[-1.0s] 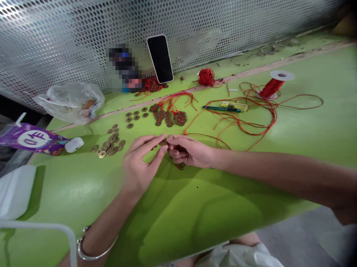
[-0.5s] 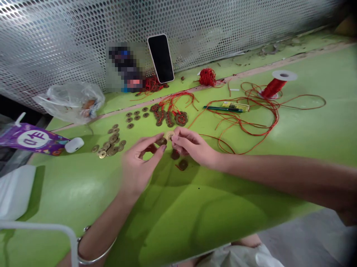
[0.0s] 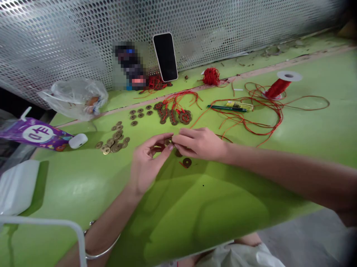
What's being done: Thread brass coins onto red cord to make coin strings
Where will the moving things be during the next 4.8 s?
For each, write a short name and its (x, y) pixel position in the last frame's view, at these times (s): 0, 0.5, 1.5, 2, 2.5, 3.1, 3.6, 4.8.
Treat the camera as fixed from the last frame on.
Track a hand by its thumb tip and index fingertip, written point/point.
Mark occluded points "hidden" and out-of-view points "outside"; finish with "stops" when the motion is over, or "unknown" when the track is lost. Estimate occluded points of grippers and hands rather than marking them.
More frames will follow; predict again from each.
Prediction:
small stack of brass coins: (170, 142) (169, 143) (171, 142) (174, 142) (173, 141) (176, 131) (176, 131) (173, 143)
single brass coin: (187, 162) (187, 162) (187, 162) (187, 162) (187, 162) (187, 162) (186, 163) (173, 144)
left hand: (175, 146)/(174, 135) (174, 146)/(172, 139) (171, 144)/(172, 139) (174, 145)/(175, 138) (173, 144)/(171, 136) (182, 156)/(182, 151) (184, 163)/(186, 163) (174, 147)/(178, 138)
right hand: (177, 145)/(173, 145) (176, 146)/(172, 144) (174, 144)/(175, 144) (175, 143)/(178, 144) (175, 142)/(178, 144) (178, 129)/(182, 134) (178, 130)/(181, 135) (174, 146)/(177, 145)

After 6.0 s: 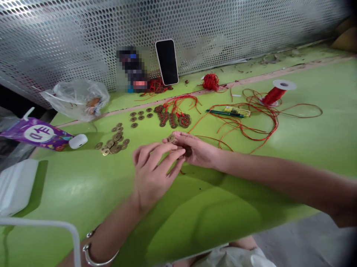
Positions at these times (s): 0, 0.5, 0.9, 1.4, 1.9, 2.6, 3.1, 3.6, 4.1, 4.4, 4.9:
small stack of brass coins: (172, 139) (169, 140) (164, 139) (166, 140) (167, 143) (168, 149) (166, 147) (167, 148) (167, 141) (167, 140) (170, 142)
left hand: (180, 157)/(183, 149) (180, 158)/(180, 152) (177, 159)/(177, 154) (179, 159)/(177, 151) (177, 159)/(177, 152) (167, 152)/(171, 145) (166, 151)/(167, 142) (167, 150)/(169, 142) (182, 159)/(182, 154) (185, 157)/(177, 151) (178, 159)/(180, 150)
right hand: (173, 135)/(174, 138) (173, 135)/(171, 137) (169, 136)/(169, 138) (169, 137)/(167, 137) (169, 139)/(168, 138) (170, 142)/(167, 143) (169, 145)/(164, 144) (169, 145)/(164, 146) (170, 140)/(165, 140) (170, 139)/(166, 139) (171, 139)/(168, 140)

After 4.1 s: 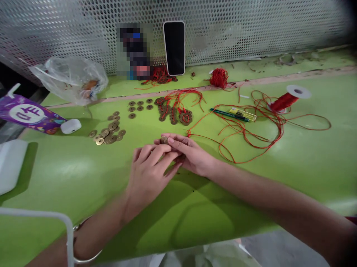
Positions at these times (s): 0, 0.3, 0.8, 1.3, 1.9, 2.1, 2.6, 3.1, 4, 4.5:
small stack of brass coins: (165, 139) (165, 138) (167, 141) (164, 146) (164, 146) (152, 133) (139, 114) stops
left hand: (179, 159)/(179, 154) (182, 157)/(175, 150) (174, 159)/(177, 151) (161, 148)/(166, 137) (163, 150)/(169, 141) (154, 137)/(157, 128) (141, 114)/(141, 114) (139, 116)/(140, 116) (109, 126)/(110, 114) (121, 127)/(119, 121)

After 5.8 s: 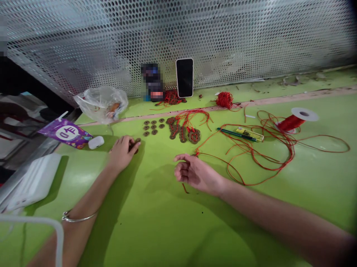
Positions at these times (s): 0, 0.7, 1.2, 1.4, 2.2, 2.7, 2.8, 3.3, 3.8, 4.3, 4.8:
handful of brass coins: (132, 145) (133, 147) (131, 144) (161, 154) (189, 164) (189, 164) (189, 163) (194, 165) (196, 166) stops
left hand: (139, 144)/(134, 146) (140, 145)/(136, 146) (139, 140)/(134, 142) (173, 151)/(166, 152) (183, 162)/(181, 163) (188, 169)/(186, 157) (186, 166)/(184, 155) (184, 162)/(185, 155) (183, 161)/(186, 155) (181, 161)/(187, 155) (182, 161)/(190, 160)
right hand: (181, 155)/(177, 161) (180, 155)/(176, 163) (180, 157)/(175, 162) (185, 155)/(178, 158) (186, 163)/(188, 167) (186, 160)/(188, 164) (187, 158)/(189, 164) (188, 156)/(189, 167) (185, 157)/(189, 168) (185, 157)/(189, 168) (186, 158)/(194, 170)

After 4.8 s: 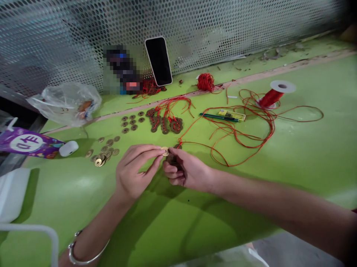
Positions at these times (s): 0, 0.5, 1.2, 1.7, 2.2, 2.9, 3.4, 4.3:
handful of brass coins: (172, 159) (172, 160) (171, 163) (171, 164) (168, 163) (168, 166) (171, 165) (173, 163)
left hand: (160, 156)/(166, 153) (159, 158)/(164, 155) (162, 159)/(163, 159) (151, 153)/(152, 154) (158, 157)/(158, 145) (159, 159)/(163, 148) (164, 163)/(159, 143) (171, 168)/(171, 163)
right hand: (165, 152)/(174, 163) (164, 152)/(171, 162) (162, 152)/(167, 164) (162, 151)/(167, 168) (161, 151)/(164, 164) (161, 153)/(170, 172) (164, 150)/(155, 161) (169, 145)/(160, 150)

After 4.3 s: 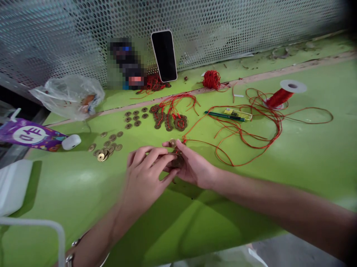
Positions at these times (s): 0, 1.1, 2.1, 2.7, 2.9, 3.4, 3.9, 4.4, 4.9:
handful of brass coins: (177, 159) (175, 164) (174, 168) (174, 167) (175, 165) (178, 160) (177, 161) stops
left hand: (175, 165)/(175, 160) (166, 155)/(166, 147) (167, 154)/(163, 149) (166, 154)/(166, 149) (167, 156)/(166, 143) (177, 168)/(178, 161) (173, 164)/(178, 159) (164, 154)/(169, 146) (164, 155)/(168, 147)
right hand: (173, 142)/(165, 146) (170, 147)/(157, 159) (168, 149)/(156, 157) (168, 150)/(156, 158) (170, 147)/(159, 154) (174, 140)/(165, 146) (174, 142)/(164, 146) (169, 145)/(160, 155) (168, 146)/(157, 155)

